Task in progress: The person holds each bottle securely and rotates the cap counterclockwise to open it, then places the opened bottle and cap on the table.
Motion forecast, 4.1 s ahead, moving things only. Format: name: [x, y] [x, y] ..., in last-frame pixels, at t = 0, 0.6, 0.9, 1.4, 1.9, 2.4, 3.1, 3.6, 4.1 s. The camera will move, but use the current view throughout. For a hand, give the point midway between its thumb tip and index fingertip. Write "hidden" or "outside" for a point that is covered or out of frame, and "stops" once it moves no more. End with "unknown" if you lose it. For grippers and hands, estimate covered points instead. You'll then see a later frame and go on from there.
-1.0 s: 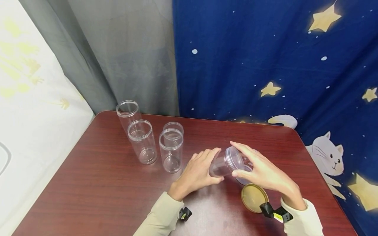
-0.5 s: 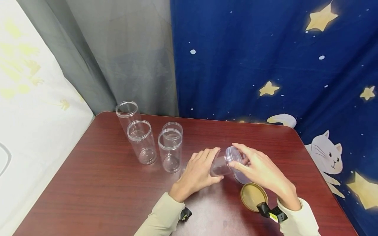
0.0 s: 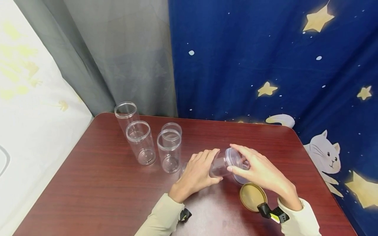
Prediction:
clear plastic jar: [209, 168] [208, 168] [209, 167] [208, 168] [209, 169] [208, 167] [205, 166] [201, 166] [197, 164]
clear plastic screw lid: [234, 160] [233, 161] [233, 161] [233, 161] [234, 162] [237, 159] [237, 153] [237, 153] [235, 156]
left hand: [218, 164] [217, 165] [217, 165] [217, 166] [217, 166] [214, 165] [208, 167] [202, 167] [195, 163]
right hand: [226, 157] [226, 161] [228, 155] [226, 157] [226, 159] [228, 157] [232, 151] [233, 152] [232, 156]

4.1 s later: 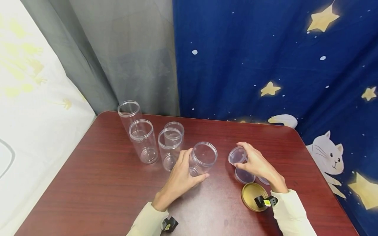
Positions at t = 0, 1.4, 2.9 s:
clear plastic screw lid: [237, 156] [231, 156] [228, 157]
left hand: [198, 162] [194, 162] [191, 166]
right hand: [234, 155] [228, 155] [225, 158]

